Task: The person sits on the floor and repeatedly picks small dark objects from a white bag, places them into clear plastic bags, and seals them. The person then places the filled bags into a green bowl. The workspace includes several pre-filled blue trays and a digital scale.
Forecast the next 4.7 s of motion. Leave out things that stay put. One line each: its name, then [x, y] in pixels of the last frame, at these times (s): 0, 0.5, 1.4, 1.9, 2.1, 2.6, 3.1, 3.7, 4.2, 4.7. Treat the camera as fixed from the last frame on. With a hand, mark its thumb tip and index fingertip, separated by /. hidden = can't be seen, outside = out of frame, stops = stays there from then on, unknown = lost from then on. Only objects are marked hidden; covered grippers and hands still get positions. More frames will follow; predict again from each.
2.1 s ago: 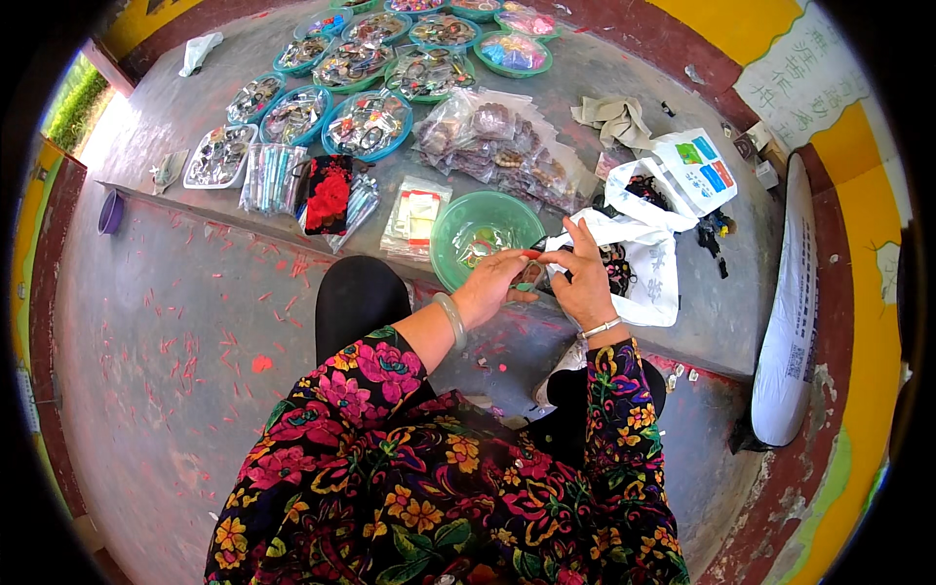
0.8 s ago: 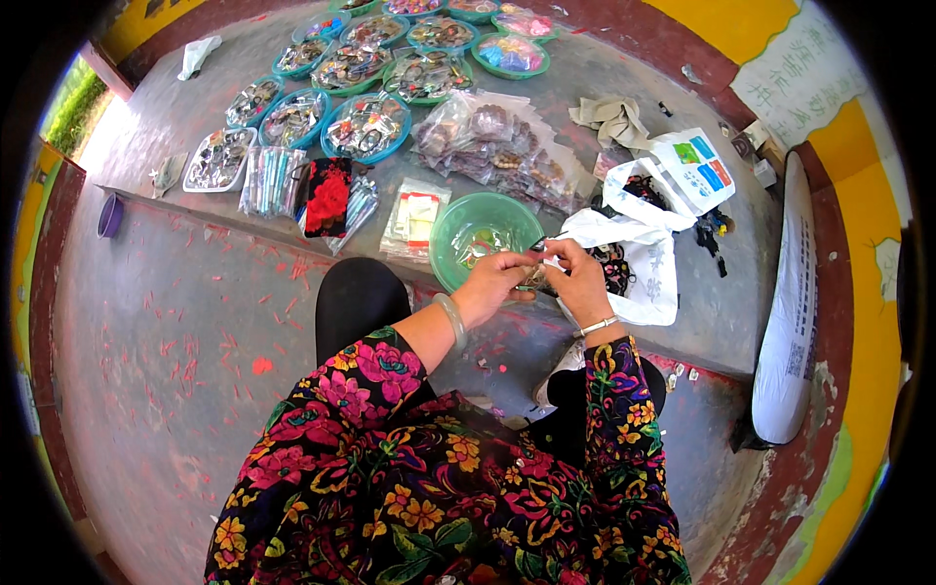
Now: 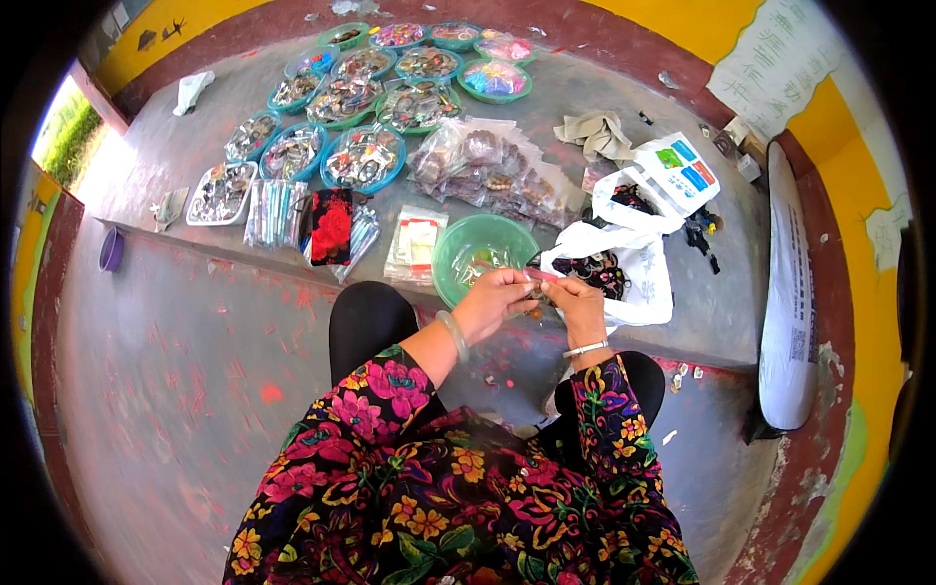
small crumpled packet with red strip: [541, 276] [541, 276] [538, 273] [531, 285] [530, 288] [529, 296] stops
left hand: [528, 283]/[533, 284] [526, 281]/[533, 280] [522, 277]/[528, 274] [530, 292]/[538, 291] stops

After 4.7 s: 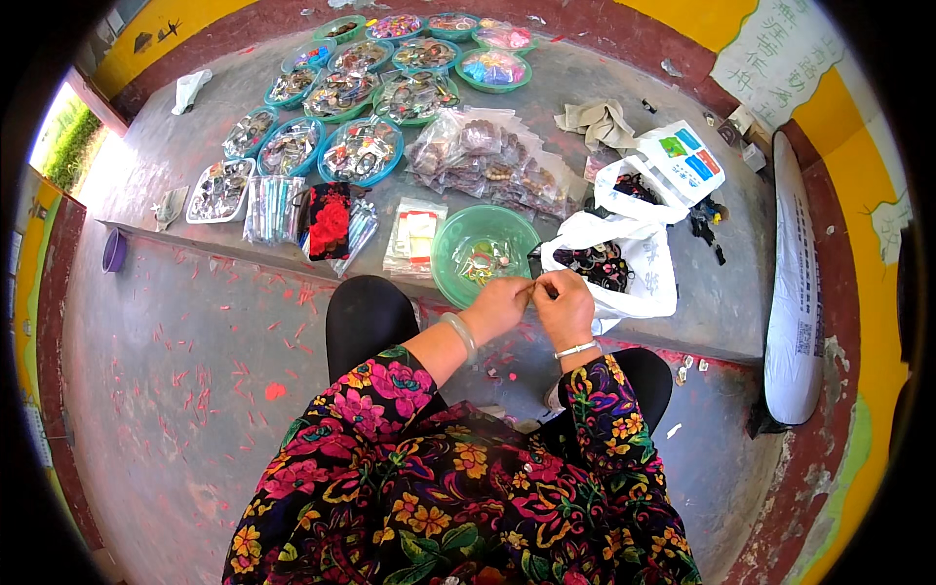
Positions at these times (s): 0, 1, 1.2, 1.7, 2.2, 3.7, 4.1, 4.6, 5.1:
bunch of small metal trinkets with orange bead: hidden [500, 276] [497, 275] [503, 278] [501, 278] [511, 288] [530, 300] [533, 308] [534, 311]
small crumpled packet with red strip: [534, 288] [562, 279] [529, 323] hidden hidden hidden hidden hidden hidden
left hand: [531, 291]/[536, 287] [498, 255]/[509, 258] [492, 253]/[502, 257] [498, 257]/[509, 260] [501, 257]/[510, 261] [506, 262]/[517, 268] [528, 283]/[535, 286] stops
right hand: [541, 286]/[545, 286] [572, 277]/[571, 277] [536, 317]/[537, 317] [509, 372]/[499, 359] [520, 359]/[519, 347] [546, 299]/[540, 295] stops

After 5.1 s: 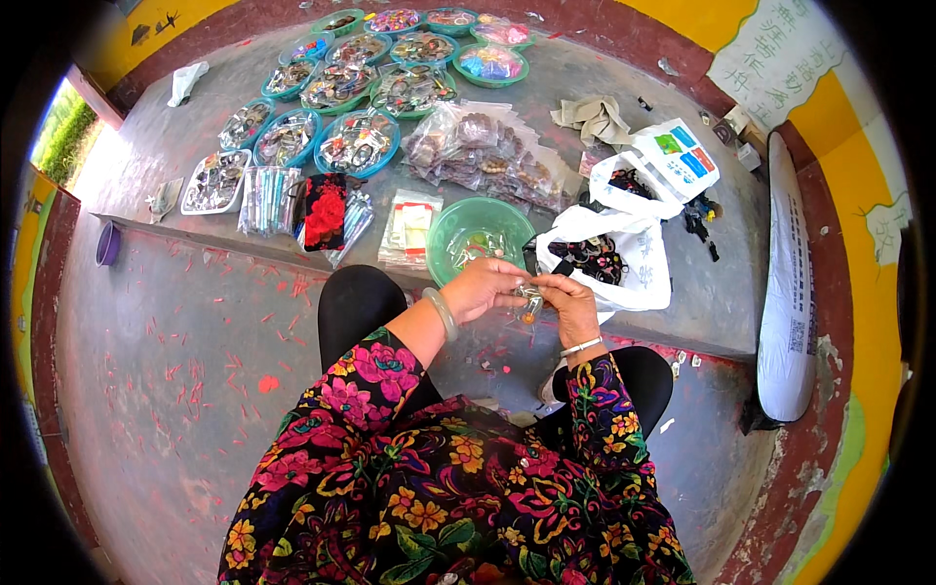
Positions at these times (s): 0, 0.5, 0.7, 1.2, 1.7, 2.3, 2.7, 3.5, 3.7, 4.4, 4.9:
bunch of small metal trinkets with orange bead: [529, 301] [531, 301] [530, 301] [529, 293] [527, 299] [531, 301] [527, 301] [487, 273] [481, 262] [483, 255] [483, 255]
left hand: [521, 279]/[530, 278] [522, 273]/[529, 275] [523, 279]/[529, 281] [517, 274]/[522, 276] [523, 275]/[528, 280] [530, 287]/[528, 290] [526, 280]/[526, 286] [484, 273]/[485, 271] [467, 258]/[468, 255] [410, 250]/[402, 255] [410, 247]/[413, 253]
right hand: [542, 290]/[537, 280] [544, 290]/[537, 283] [544, 290]/[537, 282] [550, 277]/[546, 265] [540, 282]/[539, 284] [540, 283]/[538, 283] [543, 280]/[539, 283] [566, 269]/[554, 270] [563, 270]/[550, 272] [545, 284]/[533, 288] [534, 288]/[523, 295]

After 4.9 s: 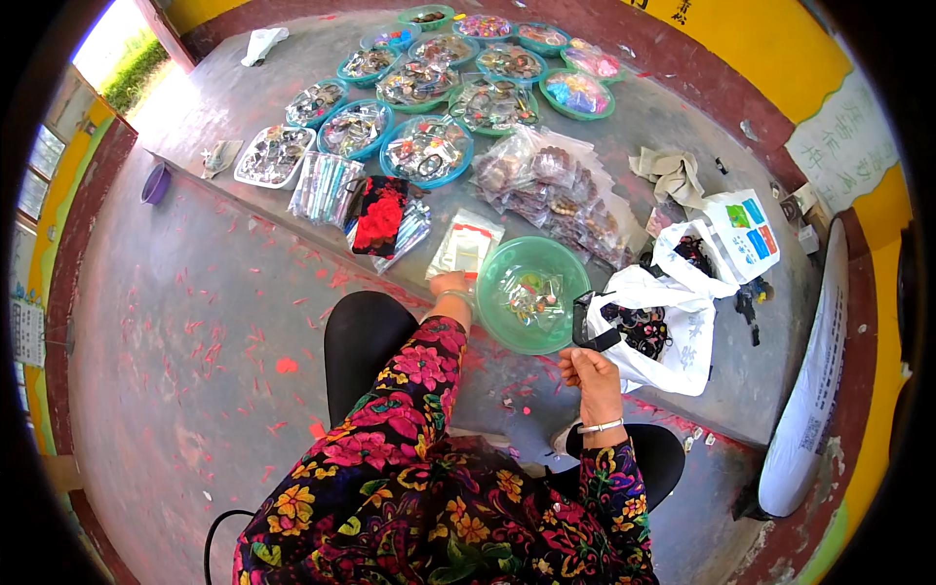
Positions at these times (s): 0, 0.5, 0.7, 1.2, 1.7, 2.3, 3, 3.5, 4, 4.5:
clear plastic bag with red header: [462, 252] [517, 243] [565, 300] [557, 370] [552, 364] [558, 367] [602, 339] [578, 353] [579, 356] [584, 349]
clear plastic bag with red header: [462, 252] [518, 247] [570, 310] [563, 385] [556, 377] [562, 377] [522, 340] [445, 253] [474, 242] [472, 265]
left hand: [459, 267]/[460, 273] [509, 261]/[508, 258] [540, 321]/[541, 315] [559, 359]/[567, 359] [559, 353]/[564, 353] [561, 351]/[562, 357] [517, 319]/[522, 321] [445, 255]/[440, 254] [462, 236]/[455, 228] [573, 350]/[592, 337]
right hand: [575, 352]/[563, 355] [578, 345]/[566, 346] [605, 336]/[592, 335] [588, 355]/[586, 358] [580, 349]/[582, 347] [598, 344]/[600, 344] [639, 344]/[639, 344] [620, 344]/[620, 347] [614, 348]/[614, 348] [603, 348]/[604, 344]

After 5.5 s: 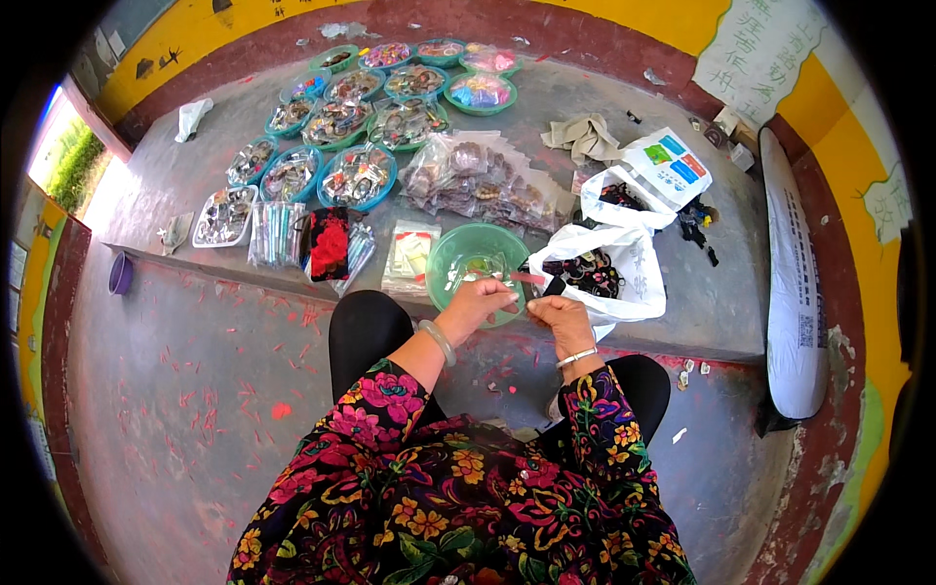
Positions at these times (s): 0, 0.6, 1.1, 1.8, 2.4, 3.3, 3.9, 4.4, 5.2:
clear plastic bag with red header: [525, 294] [528, 292] [523, 296] [522, 289] [523, 298] [518, 318] stops
left hand: [512, 295]/[513, 299] [515, 299]/[518, 297] [517, 300]/[520, 299] [511, 296]/[509, 299] [513, 306]/[508, 306] [514, 325]/[517, 324] [513, 331]/[519, 317] [516, 326]/[519, 313] [518, 313]/[524, 301]
right hand: [532, 304]/[530, 306] [529, 304]/[537, 307] [527, 307]/[535, 310] [525, 307]/[525, 304] [534, 307]/[538, 297] [523, 321]/[526, 317] stops

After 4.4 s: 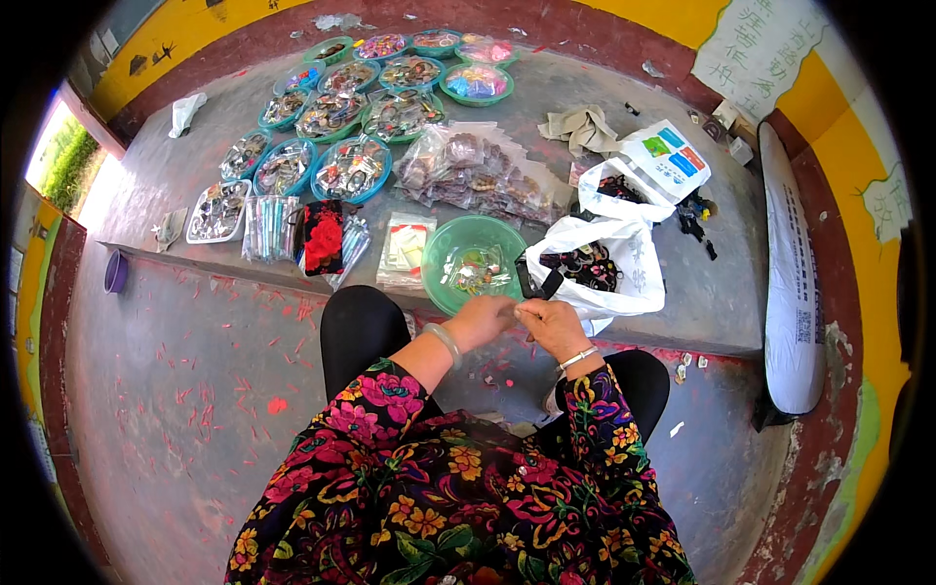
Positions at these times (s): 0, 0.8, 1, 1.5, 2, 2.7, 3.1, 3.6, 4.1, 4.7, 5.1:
clear plastic bag with red header: [515, 312] [516, 305] [517, 298] [501, 303] [511, 276] [519, 279] stops
black cord loop: hidden hidden hidden hidden hidden hidden hidden hidden [600, 253] [617, 231] [622, 226]
left hand: [514, 320]/[517, 307] [517, 307]/[522, 295] [513, 298]/[515, 294] [503, 299]/[507, 297] [501, 272]/[507, 268] [511, 278]/[515, 272] stops
right hand: [520, 315]/[521, 313] [527, 312]/[525, 307] [526, 306]/[526, 294] [520, 319]/[511, 298] [613, 257]/[611, 255] [603, 286]/[599, 280] [605, 288]/[607, 284] [593, 290]/[600, 289] [607, 248]/[612, 248] [620, 244]/[621, 230] [622, 241]/[632, 214]

